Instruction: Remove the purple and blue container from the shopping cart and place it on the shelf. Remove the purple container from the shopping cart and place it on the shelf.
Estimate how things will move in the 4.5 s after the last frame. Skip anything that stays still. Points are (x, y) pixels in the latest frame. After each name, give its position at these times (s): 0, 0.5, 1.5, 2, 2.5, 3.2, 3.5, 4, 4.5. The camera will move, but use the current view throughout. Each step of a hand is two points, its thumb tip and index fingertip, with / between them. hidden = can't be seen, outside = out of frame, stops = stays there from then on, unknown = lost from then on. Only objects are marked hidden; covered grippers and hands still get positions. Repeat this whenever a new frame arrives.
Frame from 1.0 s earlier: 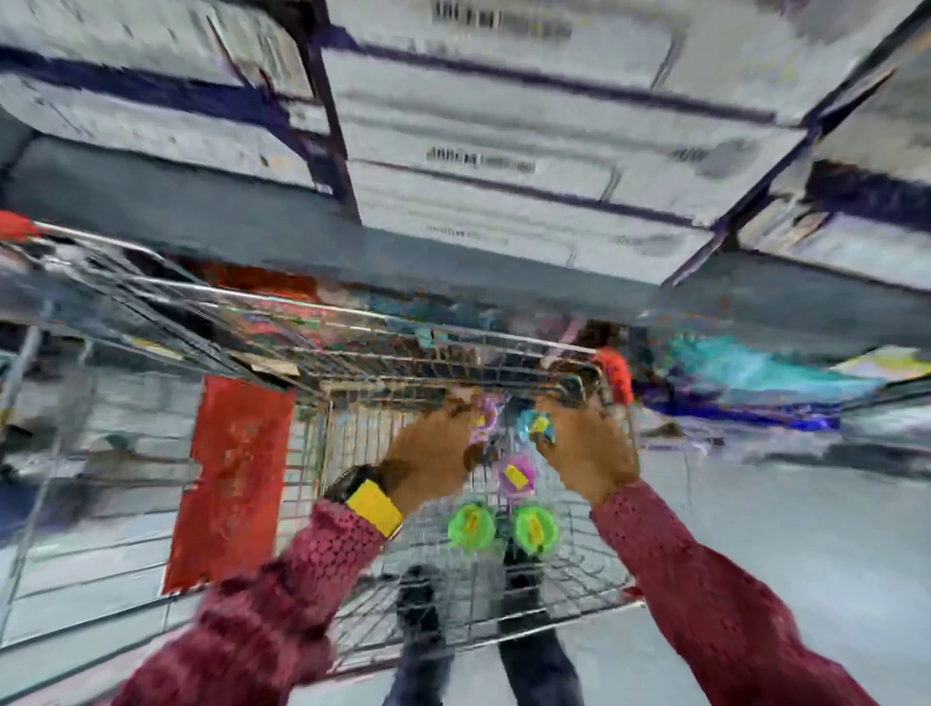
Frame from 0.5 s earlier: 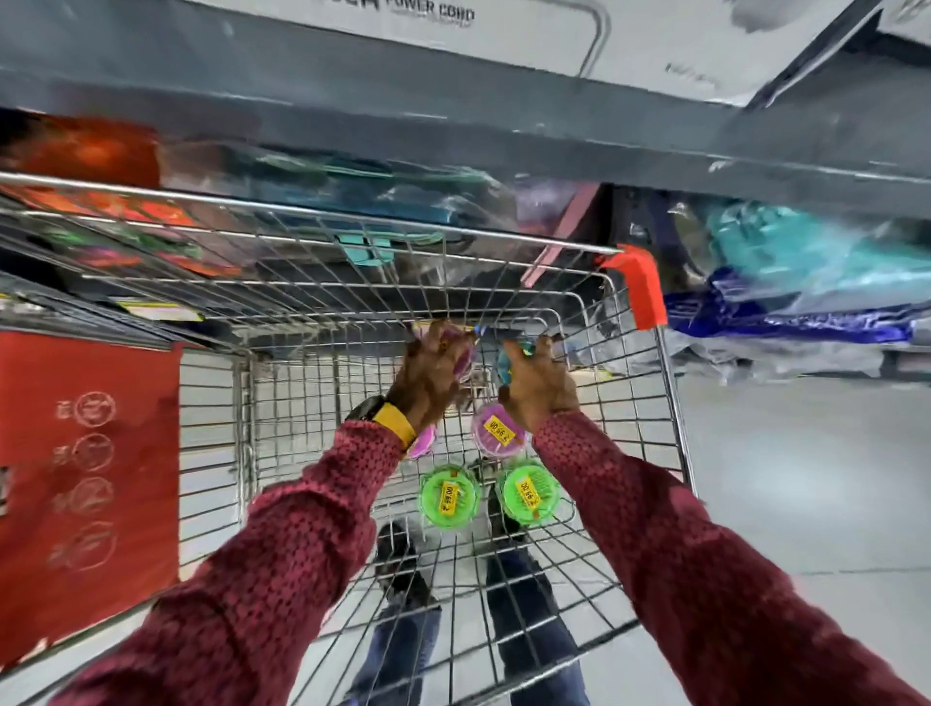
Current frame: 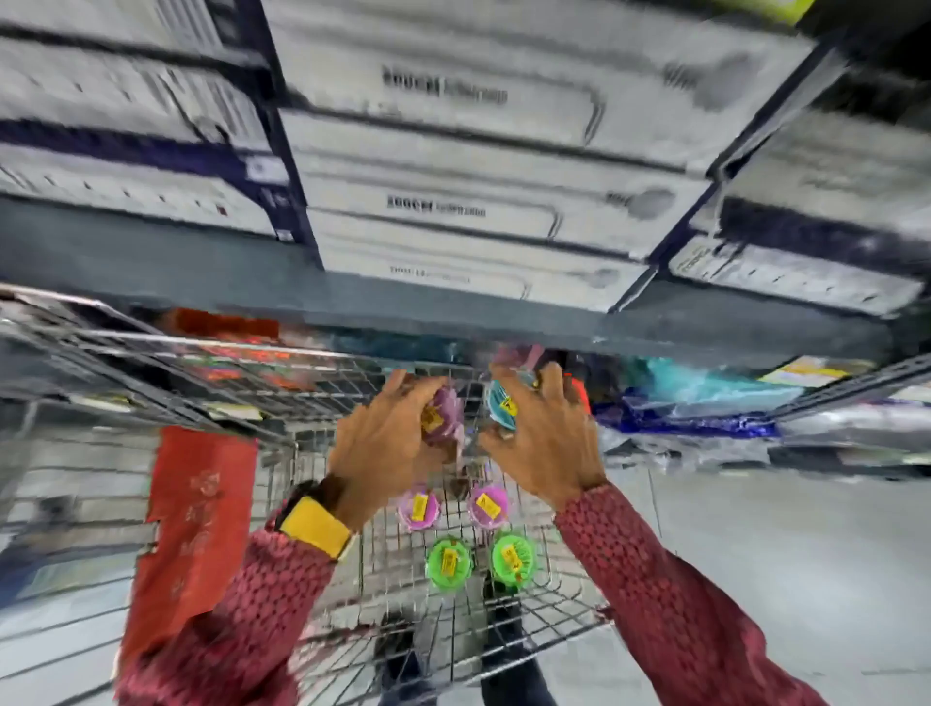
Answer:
purple-lidded container: (441, 416) hidden outside outside hidden hidden hidden hidden outside
purple-lidded container: (419, 508) (419, 508) (419, 508) (419, 508) (419, 508) (426, 511) (422, 501) (412, 426) outside
purple-lidded container: (489, 505) (489, 505) (489, 505) (489, 505) (489, 505) (476, 511) (474, 504) (483, 414) outside

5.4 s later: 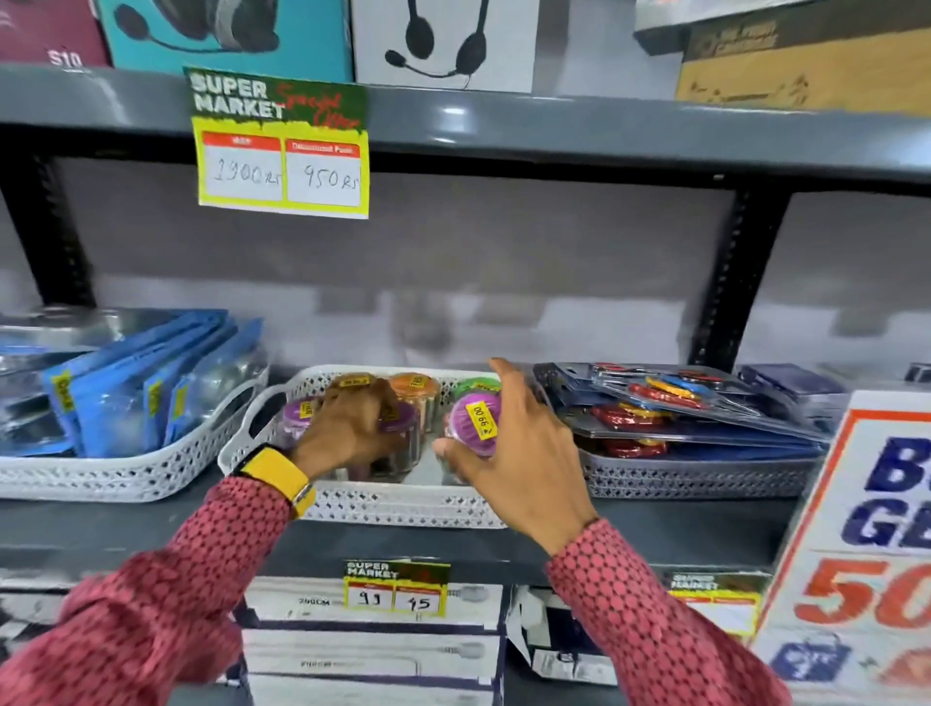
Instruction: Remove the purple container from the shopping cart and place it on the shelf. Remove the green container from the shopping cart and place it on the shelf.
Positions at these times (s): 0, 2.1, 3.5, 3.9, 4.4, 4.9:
purple-lidded container: (474, 426) hidden (426, 454) stops
green-lidded container: hidden outside (448, 357) (464, 385) (455, 402) (450, 420)
green-lidded container: hidden outside (552, 431) (550, 402) (500, 429) (479, 455)
left hand: (415, 440)/(401, 414) outside (472, 383)/(440, 323) (473, 386)/(455, 355) (458, 438)/(460, 384) (443, 407)/(453, 374)
right hand: (428, 440)/(494, 357) outside (503, 448)/(567, 370) (503, 429)/(557, 360) (463, 447)/(510, 357) (466, 406)/(493, 364)

